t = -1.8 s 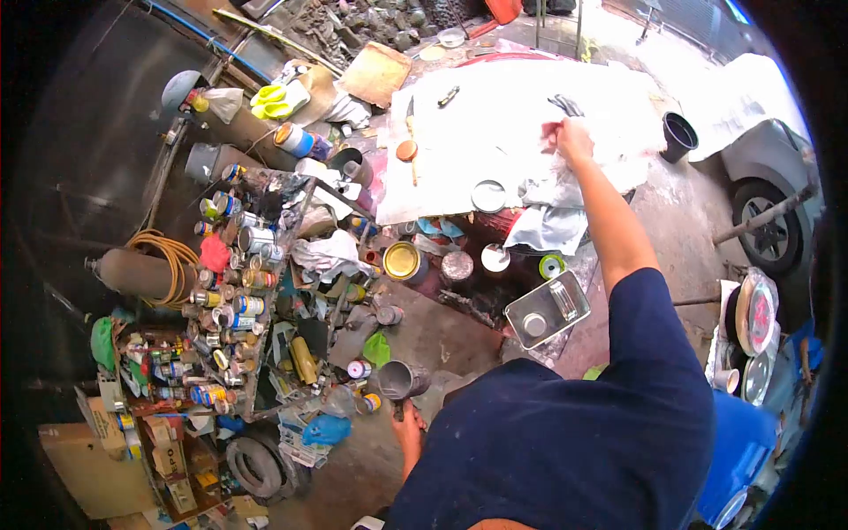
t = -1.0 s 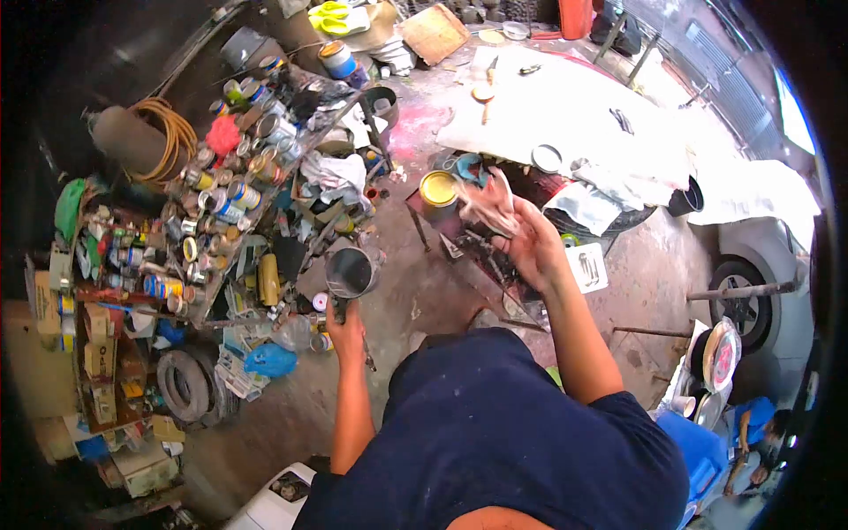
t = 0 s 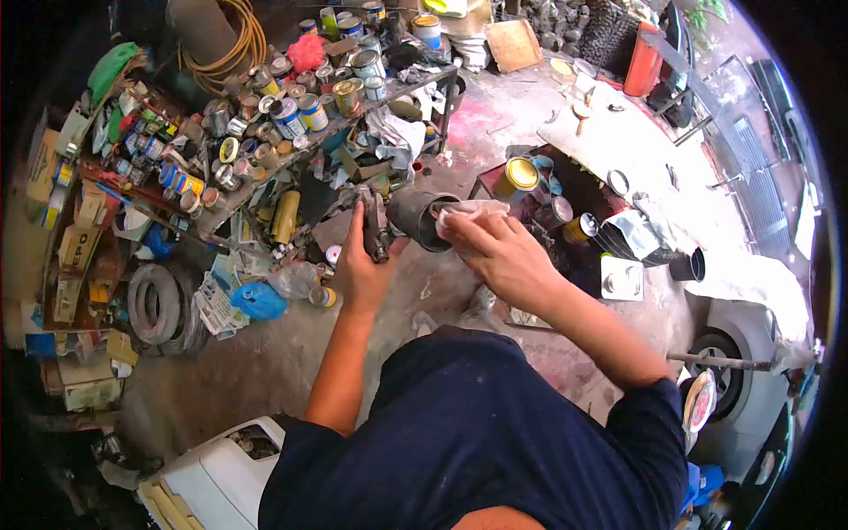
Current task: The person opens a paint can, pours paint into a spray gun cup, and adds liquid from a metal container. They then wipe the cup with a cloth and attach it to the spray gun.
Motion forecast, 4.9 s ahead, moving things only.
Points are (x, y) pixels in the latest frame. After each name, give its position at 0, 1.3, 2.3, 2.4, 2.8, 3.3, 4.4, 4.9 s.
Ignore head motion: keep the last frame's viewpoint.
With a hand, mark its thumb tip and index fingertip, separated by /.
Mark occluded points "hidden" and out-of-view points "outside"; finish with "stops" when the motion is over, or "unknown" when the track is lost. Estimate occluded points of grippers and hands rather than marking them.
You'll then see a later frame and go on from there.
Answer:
spray gun with metal cup: (404, 220) (395, 229) (399, 232) (403, 232) (417, 232) (420, 227) stops
small stained whitish cloth: (470, 213) (435, 232) (434, 236) (436, 239) (459, 256) (468, 257) (444, 280) (472, 240)
left hand: (407, 242)/(358, 204) (401, 250)/(348, 215) (400, 252)/(358, 222) (404, 252)/(361, 222) (414, 252)/(375, 221) (417, 248)/(372, 218) (427, 255)/(379, 220) (426, 247)/(380, 213)
right hand: (478, 254)/(457, 229) (458, 265)/(439, 246) (450, 268)/(439, 256) (436, 275)/(421, 258) (443, 283)/(425, 256) (439, 275)/(428, 245) (436, 290)/(431, 258) (458, 272)/(442, 241)

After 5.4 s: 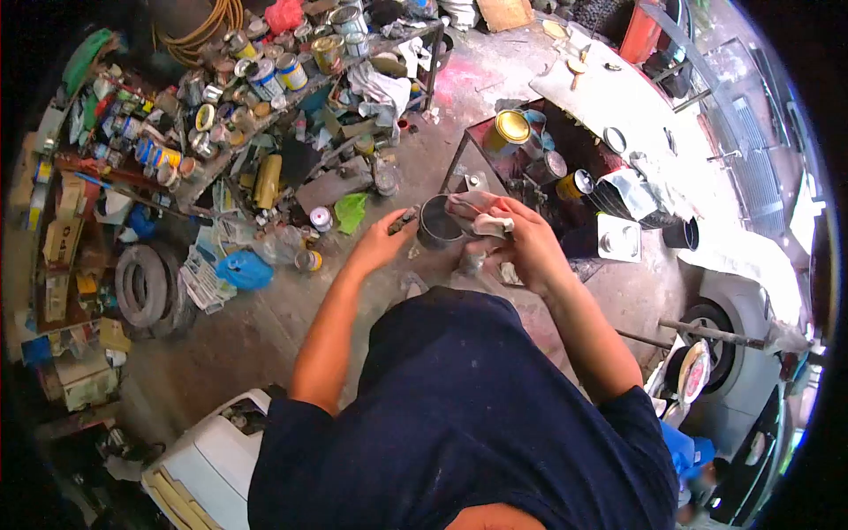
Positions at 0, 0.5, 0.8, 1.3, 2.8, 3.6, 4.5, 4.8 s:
spray gun with metal cup: (431, 220) (444, 235) (451, 242) (453, 248) (435, 207) (428, 144) (503, 110) (527, 117)
small stained whitish cloth: (480, 215) (470, 227) (468, 228) (458, 241) (467, 234) (565, 172) hidden hidden
left hand: (415, 226)/(406, 212) (427, 234)/(424, 226) (434, 238)/(428, 228) (437, 243)/(436, 229) (428, 228)/(398, 193) (425, 157)/(416, 156) (493, 113)/(482, 92) (514, 114)/(507, 93)
right hand: (498, 208)/(479, 201) (483, 220)/(479, 216) (470, 213)/(478, 204) (468, 242)/(466, 233) (473, 222)/(456, 234) (574, 164)/(565, 174) (602, 130)/(598, 137) (638, 188)/(635, 189)

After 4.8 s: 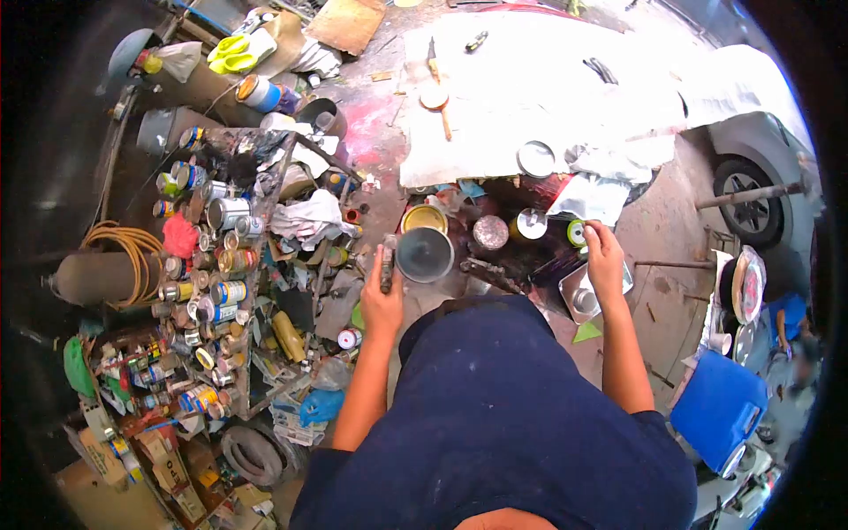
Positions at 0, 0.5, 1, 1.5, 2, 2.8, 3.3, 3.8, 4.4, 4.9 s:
spray gun with metal cup: (416, 257) (430, 239) (442, 188) (452, 182) (456, 180) (447, 183) (467, 198) (469, 198) (481, 212) (461, 205)
left hand: (401, 273)/(379, 248) (421, 257)/(409, 238) (445, 214)/(446, 218) (455, 207)/(453, 214) (457, 203)/(454, 214) (449, 210)/(441, 213) (456, 230)/(429, 205) (457, 229)/(432, 205) (460, 234)/(441, 203) (453, 231)/(443, 221)
right hand: (588, 230)/(587, 225) (590, 249)/(604, 230) (607, 244)/(621, 232) (607, 243)/(619, 233) (607, 244)/(620, 233) (608, 243)/(619, 233) (602, 243)/(613, 231) stops

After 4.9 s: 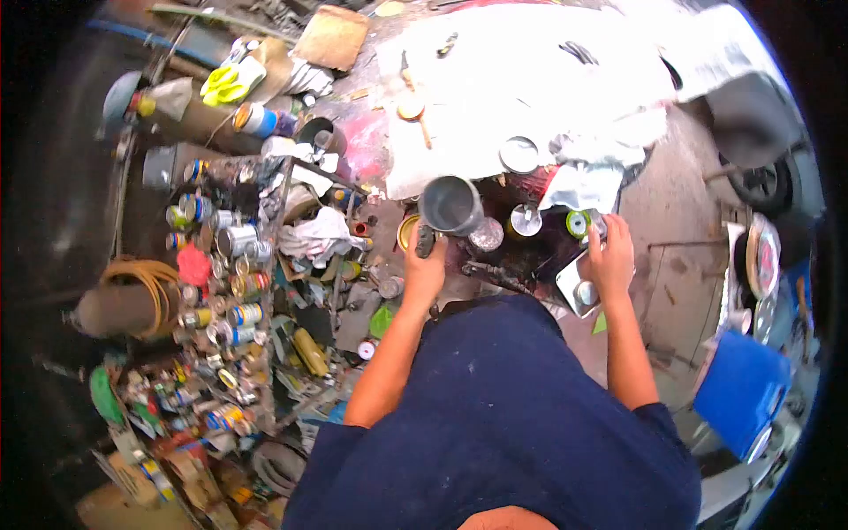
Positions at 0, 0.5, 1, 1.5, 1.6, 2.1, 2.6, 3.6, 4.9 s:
spray gun with metal cup: (445, 212) (410, 212) (403, 213) (403, 213) (402, 213) (407, 211) (427, 196) (468, 224) (453, 352)
rectangular metal solvent can: (588, 280) (588, 280) (588, 280) (588, 280) (588, 280) (588, 280) (588, 280) (588, 280) (507, 350)
left hand: (440, 238)/(430, 229) (420, 229)/(423, 236) (412, 228)/(418, 236) (412, 227)/(416, 238) (412, 228)/(417, 240) (415, 230)/(423, 244) (434, 228)/(433, 235) (450, 232)/(434, 204) (438, 370)/(417, 348)
right hand: (594, 230)/(605, 217) (598, 231)/(610, 219) (596, 230)/(608, 218) (596, 231)/(607, 220) (596, 231)/(606, 221) (593, 231)/(602, 223) (594, 231)/(603, 224) (592, 234)/(601, 224) (541, 343)/(491, 333)

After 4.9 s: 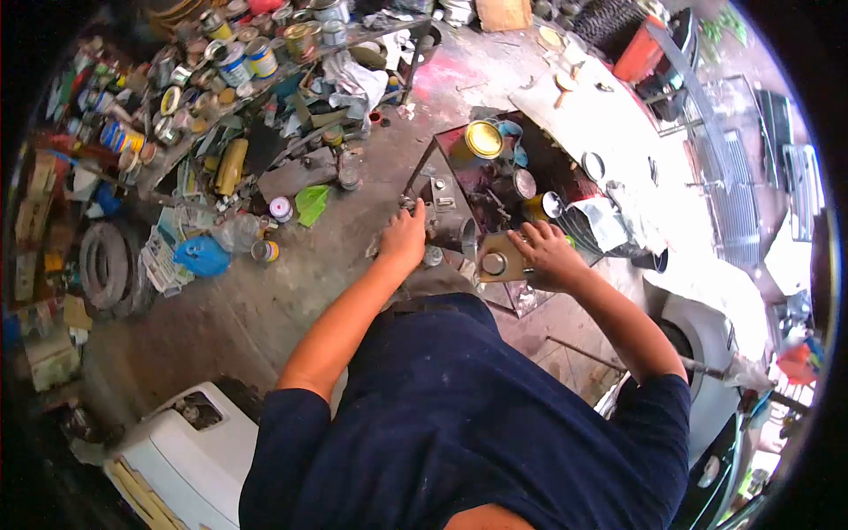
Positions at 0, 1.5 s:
spray gun with metal cup: (444, 231) (427, 238)
rectangular metal solvent can: (509, 257) (484, 259)
left hand: (414, 235)/(417, 202) (402, 249)/(400, 218)
right hand: (534, 275)/(513, 231) (507, 271)/(486, 235)

